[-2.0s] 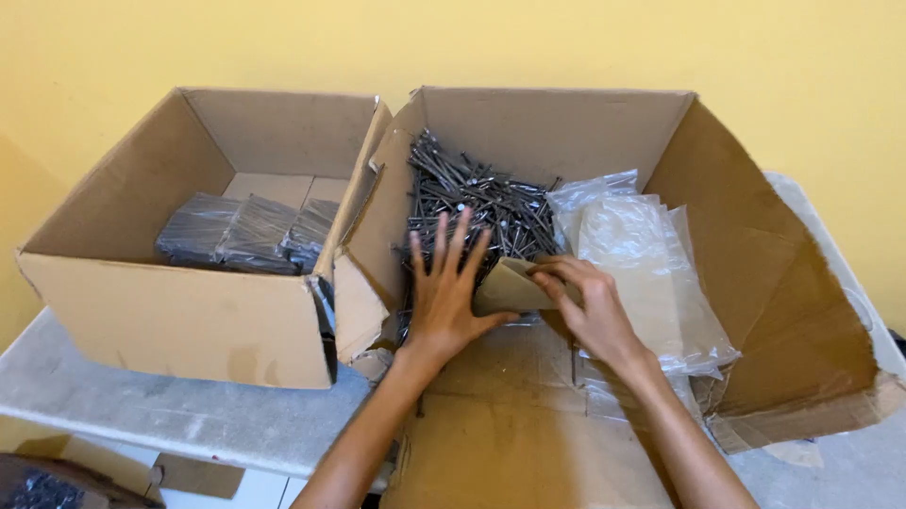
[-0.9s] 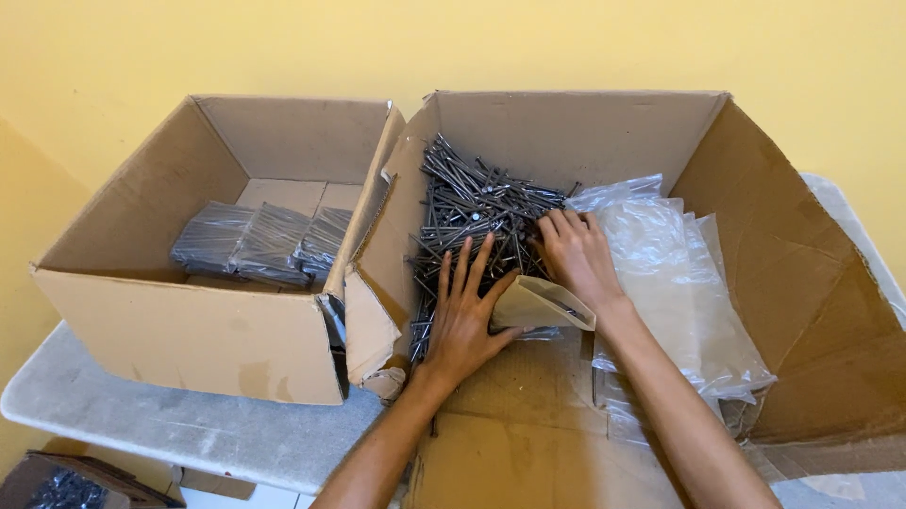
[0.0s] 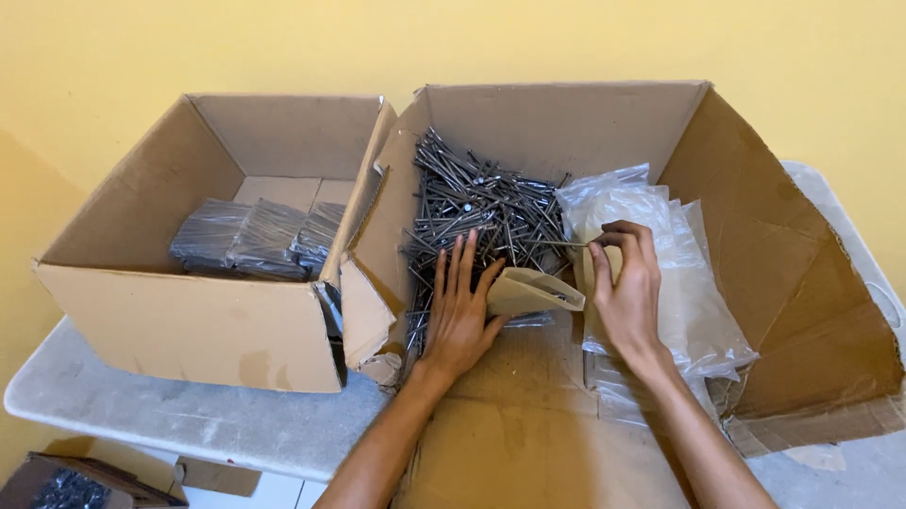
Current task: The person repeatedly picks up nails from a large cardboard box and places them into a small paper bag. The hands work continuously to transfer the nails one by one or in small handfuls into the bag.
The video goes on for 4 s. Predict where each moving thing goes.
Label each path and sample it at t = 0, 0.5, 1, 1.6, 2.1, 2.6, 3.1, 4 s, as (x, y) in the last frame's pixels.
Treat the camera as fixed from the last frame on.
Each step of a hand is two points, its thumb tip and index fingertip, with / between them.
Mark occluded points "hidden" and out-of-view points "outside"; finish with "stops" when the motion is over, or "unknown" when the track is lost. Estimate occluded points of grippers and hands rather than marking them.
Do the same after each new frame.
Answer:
long steel nail: (565, 245) (563, 267) (542, 276) hidden hidden hidden hidden hidden
right hand: (593, 248)/(594, 244) (602, 254)/(596, 256) (557, 276)/(556, 275) (553, 277)/(553, 277) (541, 285)/(547, 289) (535, 290)/(550, 306) stops

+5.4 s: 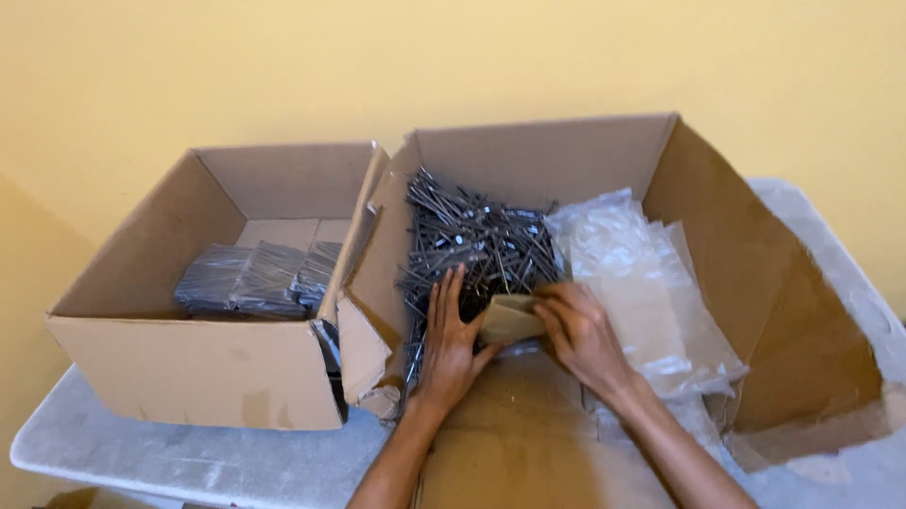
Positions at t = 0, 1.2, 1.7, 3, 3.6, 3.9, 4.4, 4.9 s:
long steel nail: hidden hidden hidden (544, 297) (528, 309) hidden hidden hidden
right hand: (538, 308)/(538, 317) (540, 272)/(535, 259) (562, 298)/(553, 287) (568, 288)/(569, 275) (543, 316)/(532, 301) (543, 314)/(534, 304) (538, 323)/(536, 319) (556, 294)/(549, 290)

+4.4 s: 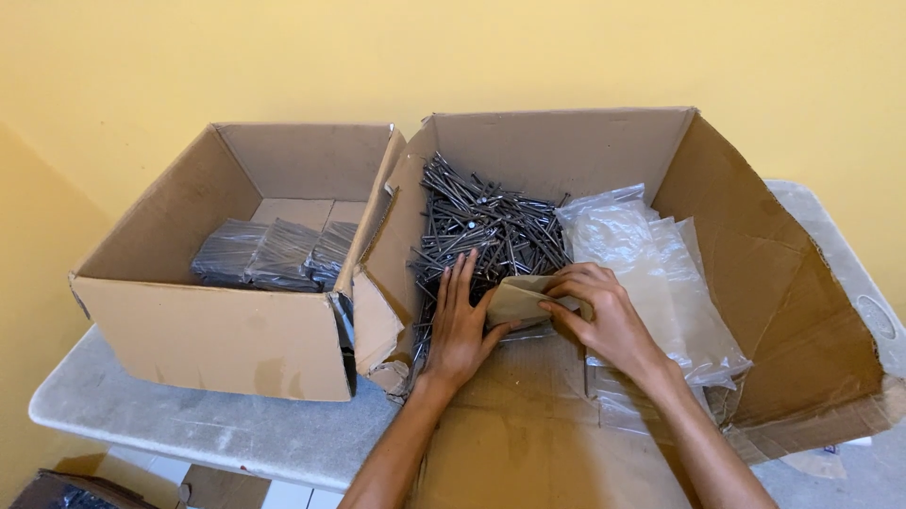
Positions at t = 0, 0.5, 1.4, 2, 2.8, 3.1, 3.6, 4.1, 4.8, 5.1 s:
long steel nail: hidden hidden hidden hidden (567, 263) (565, 269) (539, 288) hidden hidden hidden
right hand: (547, 306)/(545, 303) (566, 280)/(559, 276) (607, 246)/(617, 246) (573, 317)/(571, 298) (605, 264)/(602, 264) (606, 259)/(597, 258) (550, 291)/(546, 289) (554, 290)/(547, 286) (552, 296)/(547, 300) (549, 307)/(545, 304)

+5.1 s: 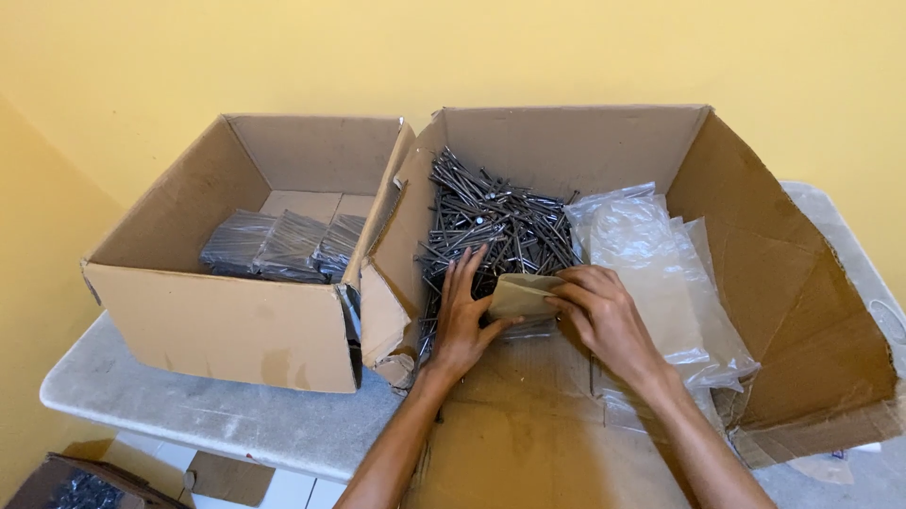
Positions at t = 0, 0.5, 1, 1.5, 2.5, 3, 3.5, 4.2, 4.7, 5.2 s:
left hand: (524, 319)/(505, 303) (526, 342)/(510, 310) (528, 333)/(511, 305) (518, 327)/(510, 308) (526, 334)/(514, 309) stops
right hand: (557, 304)/(553, 300) (543, 299)/(532, 300) (543, 298)/(530, 305) (531, 317)/(529, 300) (566, 321)/(556, 303) (569, 320)/(570, 307) (576, 316)/(579, 303) (575, 311)/(563, 295) (564, 311)/(556, 277) (571, 301)/(566, 284)

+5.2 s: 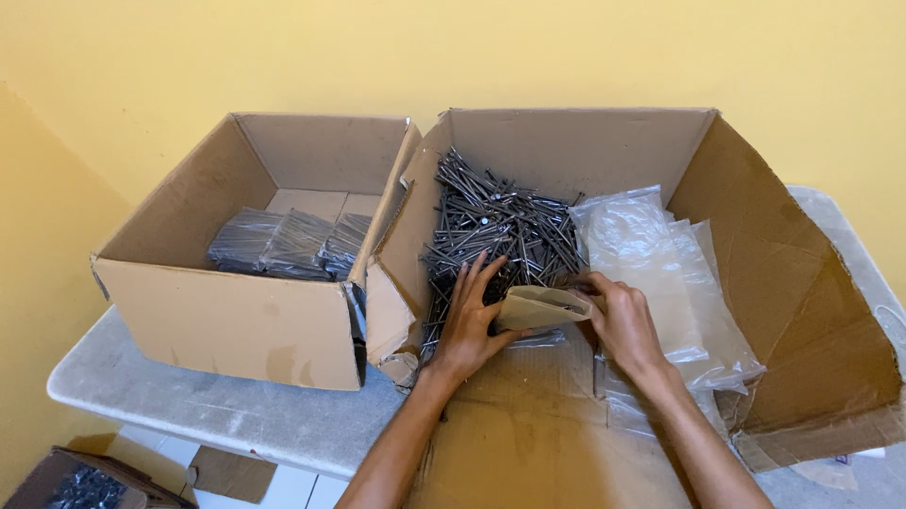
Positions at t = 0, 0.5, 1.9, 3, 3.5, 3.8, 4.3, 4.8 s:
right hand: (576, 302)/(571, 285) (576, 290)/(576, 285) (590, 276)/(590, 272) (574, 294)/(572, 289) (572, 296)/(569, 291) stops

